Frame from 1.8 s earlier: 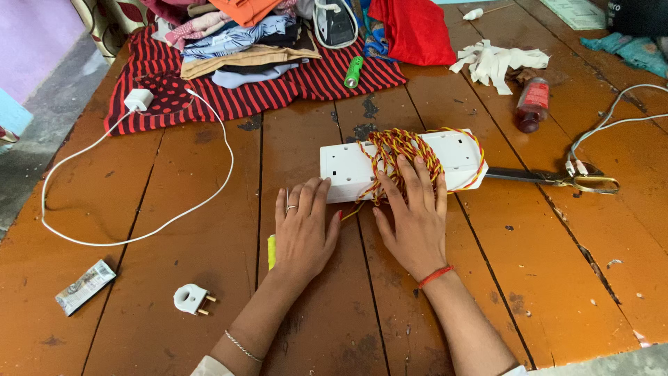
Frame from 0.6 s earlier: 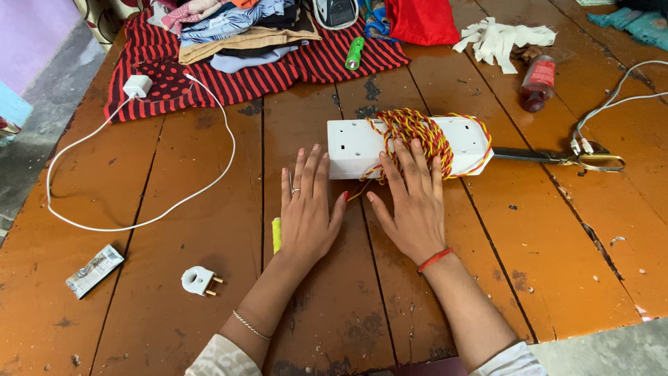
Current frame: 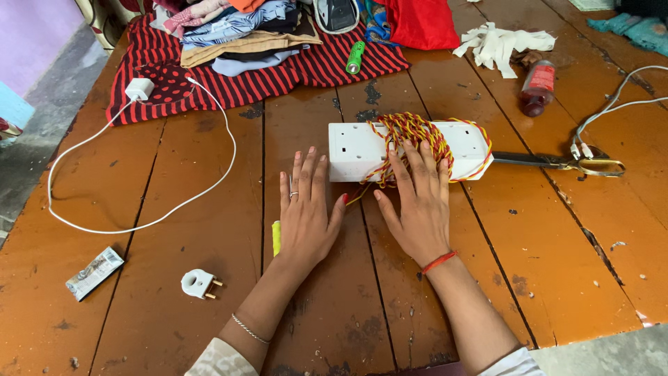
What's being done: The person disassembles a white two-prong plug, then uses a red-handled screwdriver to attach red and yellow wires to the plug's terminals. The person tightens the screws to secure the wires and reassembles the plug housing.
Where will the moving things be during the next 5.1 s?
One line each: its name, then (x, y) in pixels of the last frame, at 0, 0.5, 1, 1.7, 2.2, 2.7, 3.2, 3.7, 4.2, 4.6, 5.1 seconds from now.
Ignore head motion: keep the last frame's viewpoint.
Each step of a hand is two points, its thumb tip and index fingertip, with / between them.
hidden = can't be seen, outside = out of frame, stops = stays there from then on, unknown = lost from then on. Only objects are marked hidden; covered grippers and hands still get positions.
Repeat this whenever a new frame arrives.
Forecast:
white extension board wound with red and yellow wire: (409, 150) (409, 150) (409, 150) (415, 154) (409, 156) (407, 154) (451, 142) (472, 141) (466, 139) (468, 129) (483, 113)
left hand: (343, 197)/(318, 156) (345, 200)/(322, 160) (347, 201)/(326, 159) (367, 171)/(324, 139) (361, 170)/(319, 151) (338, 210)/(323, 166) (309, 183)/(308, 179) (323, 174)/(325, 167) (314, 158)/(317, 145) (269, 172)/(265, 167) (283, 195)/(291, 193)
right hand: (378, 194)/(393, 151) (376, 199)/(389, 157) (377, 200)/(389, 158) (433, 170)/(468, 133) (446, 169)/(486, 144) (391, 190)/(381, 143) (423, 151)/(441, 106) (471, 105)/(471, 117) (462, 170)/(532, 125) (483, 170)/(515, 109) (492, 158)/(529, 95)

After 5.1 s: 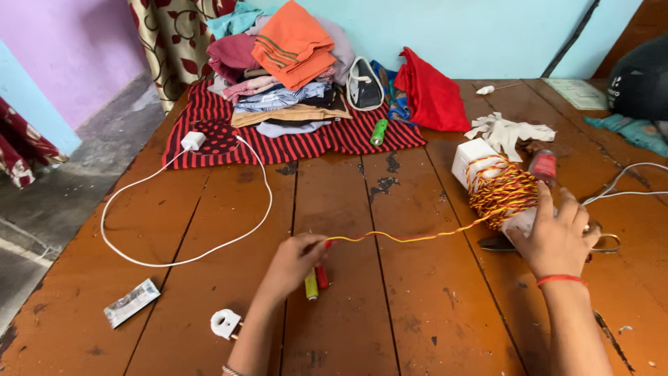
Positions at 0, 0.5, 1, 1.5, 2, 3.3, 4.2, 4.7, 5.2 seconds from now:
white extension board wound with red and yellow wire: (501, 193) (514, 202) stops
white two-prong plug body: (225, 324) (225, 324) (254, 296) (383, 237) (382, 236) (364, 225) (368, 231) (369, 233) (366, 221)
left hand: (323, 244)/(328, 243) (320, 262)/(319, 244) (261, 310)/(263, 282) (379, 250)/(384, 221) (374, 240)/(382, 226) (355, 224)/(365, 214) (363, 231)/(370, 224) (368, 247)/(377, 214) (366, 238)/(369, 205)
right hand: (510, 232)/(542, 183) (374, 256)/(362, 241) (393, 262)/(387, 253) (384, 255)/(391, 224) (382, 251)/(387, 221) (369, 241)/(370, 217) (374, 241)/(371, 229) (382, 227)/(373, 236) (373, 236)/(367, 209)

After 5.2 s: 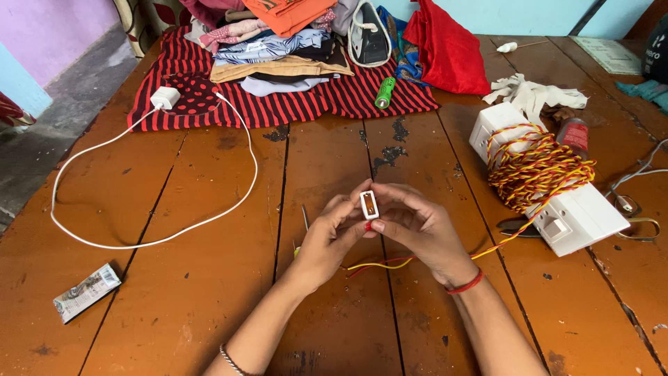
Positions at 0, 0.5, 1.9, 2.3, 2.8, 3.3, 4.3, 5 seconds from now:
white two-prong plug body: (368, 205) (373, 211) (355, 237) (340, 211) (356, 214) (348, 222) (346, 224) (336, 238)
left hand: (368, 226)/(373, 184) (363, 228)/(377, 182) (337, 231)/(347, 221) (334, 201)/(344, 194) (346, 200)/(371, 197) (340, 199)/(355, 210) (341, 201)/(348, 216) (336, 230)/(339, 220)
right hand: (378, 224)/(370, 189) (381, 225)/(373, 194) (356, 227)/(352, 208) (355, 222)/(353, 205) (359, 232)/(364, 197) (369, 228)/(369, 209) (364, 229)/(364, 218) (348, 255)/(354, 241)

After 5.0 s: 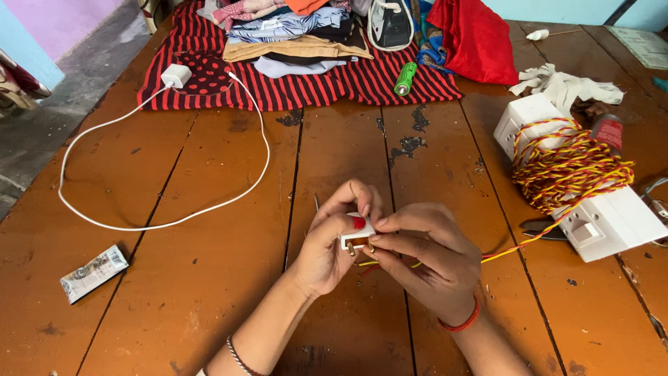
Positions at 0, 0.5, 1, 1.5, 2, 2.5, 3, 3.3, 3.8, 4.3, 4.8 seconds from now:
white two-prong plug body: (357, 233) (381, 208) (377, 195) (377, 200) (375, 210) (380, 220) (388, 221) (394, 213) (390, 211) (365, 223) (373, 209)
white plug cover: hidden hidden hidden hidden hidden hidden (382, 224) (384, 218) (359, 210) (350, 218) (354, 226)
left hand: (356, 224)/(360, 214) (368, 202)/(386, 186) (384, 212)/(379, 178) (374, 218)/(374, 185) (372, 211)/(372, 202) (376, 217)/(374, 216) (377, 222)/(379, 214) (373, 214)/(382, 208) (345, 204)/(358, 196) (342, 212)/(340, 198) (343, 210)/(345, 199)
right hand: (368, 251)/(377, 238) (407, 210)/(406, 196) (400, 209)/(391, 181) (399, 209)/(389, 183) (387, 220)/(379, 195) (387, 230)/(384, 209) (387, 231)/(385, 210) (403, 216)/(393, 202) (407, 210)/(388, 205) (381, 219)/(383, 203) (374, 220)/(372, 206)

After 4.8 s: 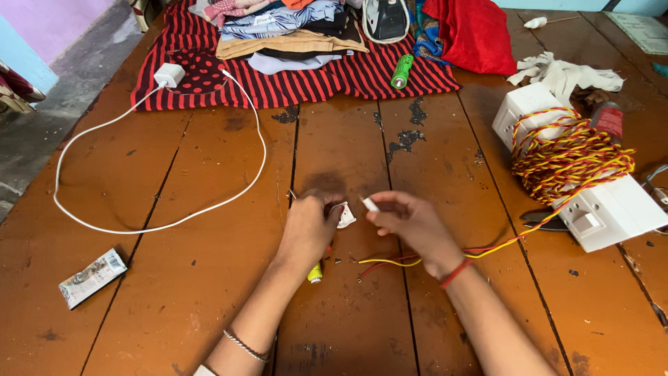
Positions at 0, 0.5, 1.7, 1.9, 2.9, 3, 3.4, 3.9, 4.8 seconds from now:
white two-prong plug body: (371, 205) (380, 212) (375, 198) (375, 196) (386, 199) (386, 199) (383, 196) (386, 197) (385, 201)
left hand: (340, 207)/(342, 196) (335, 209)/(339, 193) (353, 195)/(361, 189) (352, 193)/(364, 186) (370, 202)/(377, 191) (368, 203)/(376, 195) (359, 194)/(370, 188) (366, 195)/(376, 189) (365, 199)/(374, 195)
right hand: (372, 216)/(369, 202) (392, 207)/(384, 206) (386, 211)/(391, 202) (387, 209)/(390, 197) (392, 203)/(390, 191) (392, 202)/(390, 191) (394, 205)/(394, 195) (389, 198)/(391, 188) (388, 201)/(389, 190)

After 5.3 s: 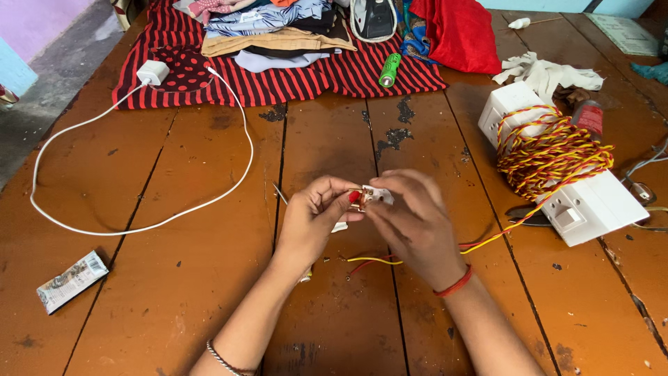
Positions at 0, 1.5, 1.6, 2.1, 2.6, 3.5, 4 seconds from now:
white two-prong plug body: (374, 196) (365, 194) (365, 194) (367, 200) (367, 203) (362, 194) (354, 198)
left hand: (350, 195)/(359, 190) (357, 209)/(361, 176) (356, 212)/(360, 181) (363, 217)/(363, 187) (353, 215)/(367, 183) (356, 197)/(360, 177) (346, 187)/(353, 179)
right hand: (367, 213)/(371, 205) (368, 206)/(364, 193) (368, 207)/(370, 189) (374, 202)/(376, 192) (379, 198)/(370, 193) (376, 201)/(370, 187) (372, 205)/(365, 189)

